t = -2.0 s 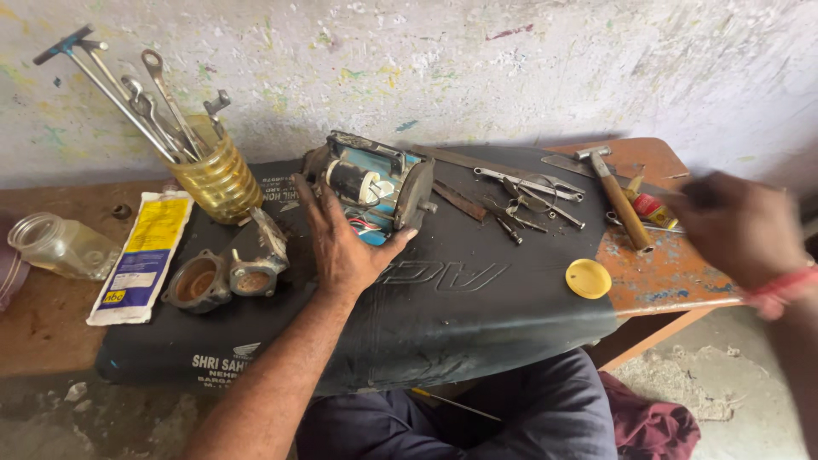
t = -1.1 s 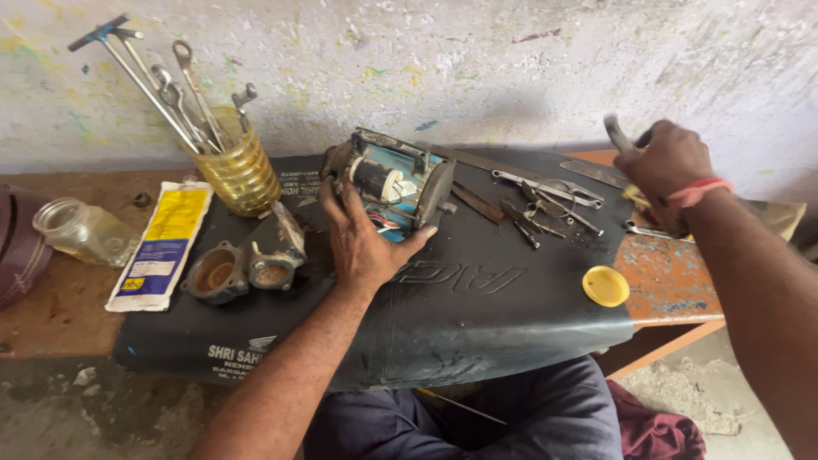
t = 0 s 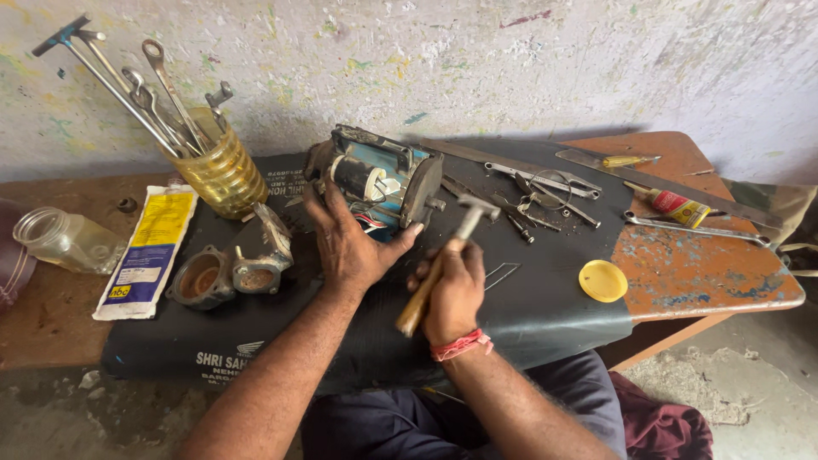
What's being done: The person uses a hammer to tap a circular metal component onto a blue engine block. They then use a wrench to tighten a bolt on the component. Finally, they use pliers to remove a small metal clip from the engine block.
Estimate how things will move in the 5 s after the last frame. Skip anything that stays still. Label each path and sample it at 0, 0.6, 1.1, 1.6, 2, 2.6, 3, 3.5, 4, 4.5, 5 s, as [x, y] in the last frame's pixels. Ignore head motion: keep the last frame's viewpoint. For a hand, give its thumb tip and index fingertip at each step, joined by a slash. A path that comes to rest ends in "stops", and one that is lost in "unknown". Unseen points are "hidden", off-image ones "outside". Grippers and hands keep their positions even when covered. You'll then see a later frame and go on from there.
wooden-handled hammer: [442, 263] [439, 265] [449, 262] [442, 268] [446, 282] [464, 265] [461, 269] [457, 271] [449, 264] [447, 268] [457, 278]
right hand: [457, 241]/[448, 241] [447, 243]/[439, 241] [467, 243]/[460, 238] [432, 241]/[428, 248] [462, 250]/[449, 242] [471, 254]/[441, 261] [461, 261]/[446, 266] [458, 261]/[439, 269] [440, 250]/[425, 264] [449, 253]/[437, 264] [463, 268]/[441, 273]

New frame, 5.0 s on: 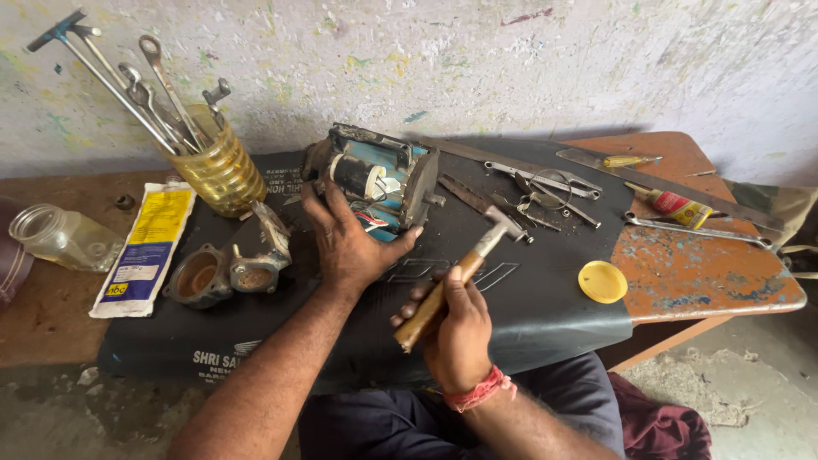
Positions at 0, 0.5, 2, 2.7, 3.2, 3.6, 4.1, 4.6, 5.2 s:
wooden-handled hammer: [456, 279] [423, 280] [625, 211] stops
left hand: [418, 233]/[322, 171] [417, 234]/[322, 171] [291, 144]/[304, 154] [305, 145]/[266, 146] [310, 154]/[274, 147] [306, 152]/[279, 149] [308, 155]/[285, 150] [307, 154]/[287, 151] [309, 156]/[292, 152]
right hand: [462, 268]/[440, 273] [413, 272]/[409, 286] [481, 253]/[482, 248] [475, 257]/[479, 249] [434, 214]/[442, 195] [443, 186]/[444, 211] [435, 190]/[440, 195] [430, 193]/[441, 195] [529, 218]/[545, 187]

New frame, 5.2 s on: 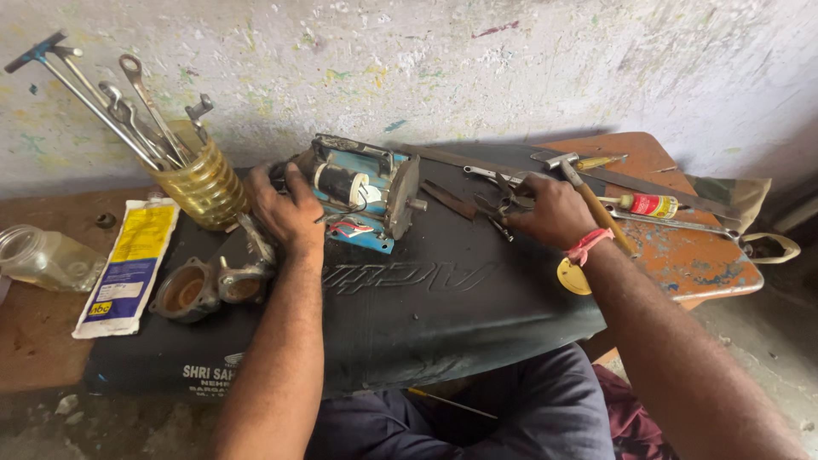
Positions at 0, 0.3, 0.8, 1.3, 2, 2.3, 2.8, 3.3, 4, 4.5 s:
metal pliers: [518, 199] [577, 157] [569, 180] stops
right hand: [507, 219]/[520, 189] [562, 177]/[583, 158] [547, 215]/[546, 213] [530, 205]/[537, 201] [393, 232]/[399, 224] [398, 224]/[405, 223] [395, 223]/[404, 223] [393, 232]/[393, 220] [393, 226]/[398, 221] [397, 226]/[401, 218]

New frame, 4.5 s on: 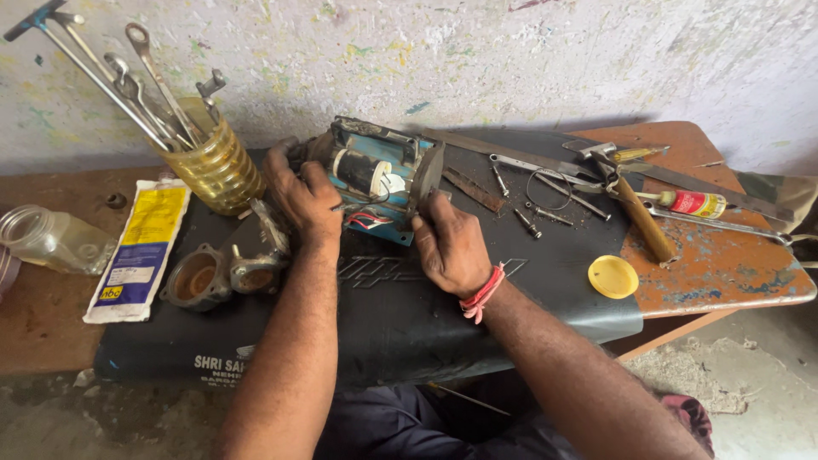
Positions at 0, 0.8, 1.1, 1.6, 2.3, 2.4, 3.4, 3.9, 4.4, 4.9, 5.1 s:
blue motor with round end plate: [376, 176] [373, 176] [370, 176] [373, 188] [359, 160] stops
left hand: [310, 164]/[293, 143] [307, 165]/[292, 141] [302, 163]/[288, 139] [436, 153]/[405, 92] [374, 108]/[371, 102] [372, 108]/[366, 100] [366, 106]/[361, 91] stops
right hand: [420, 219]/[424, 210] [536, 208]/[535, 198] [527, 204]/[530, 200] [449, 208]/[454, 199] [435, 194]/[435, 191] [429, 193]/[432, 189] [415, 188]/[425, 186] stops

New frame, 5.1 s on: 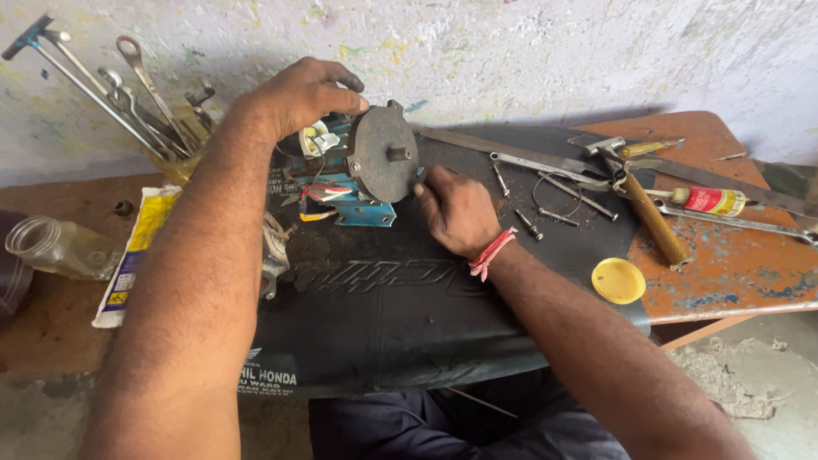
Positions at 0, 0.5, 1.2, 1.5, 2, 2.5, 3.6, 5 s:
blue motor with round end plate: [349, 164] [350, 163] [349, 163] [352, 169] [362, 179] [375, 189] [367, 185] [370, 179]
silver ring wrench: [550, 170] [550, 170] [550, 170] [550, 170] [543, 170] [546, 171] [481, 230] [433, 152]
left hand: [362, 109]/[357, 90] [363, 110]/[358, 88] [364, 111]/[360, 92] [373, 116]/[367, 95] [388, 129]/[373, 102] [420, 156]/[395, 123] [322, 82]/[309, 55] [323, 166]/[312, 139]
right hand: [414, 189]/[427, 191] [416, 192]/[426, 190] [419, 192]/[431, 190] [456, 164]/[465, 160] [521, 166]/[523, 153] [516, 167]/[524, 154] [474, 219]/[470, 222] [440, 122]/[433, 141]

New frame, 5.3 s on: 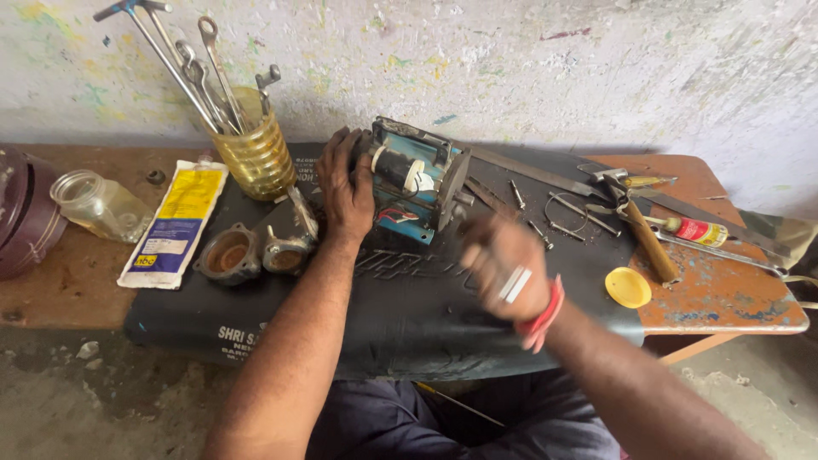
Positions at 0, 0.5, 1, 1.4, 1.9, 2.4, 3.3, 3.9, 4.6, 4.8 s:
silver ring wrench: [496, 262] [436, 282] [432, 282] [432, 279] [457, 206] [485, 138] [432, 261] [433, 264] [431, 260] [457, 277]
left hand: [364, 159]/[354, 131] [369, 161]/[357, 131] [406, 214]/[380, 164] [466, 216]/[431, 151] [460, 213]/[427, 151] [452, 207]/[428, 151] [447, 198]/[425, 155] [426, 183]/[423, 151] [450, 196]/[422, 150] [451, 213]/[424, 153]
right hand: [482, 223]/[460, 220] [438, 306]/[431, 290] [417, 299]/[418, 270] [423, 304]/[415, 282] [430, 215]/[448, 214] [481, 108]/[474, 143] [417, 280]/[428, 260] [405, 287]/[432, 266] [400, 282]/[433, 265] [432, 268]/[454, 258]

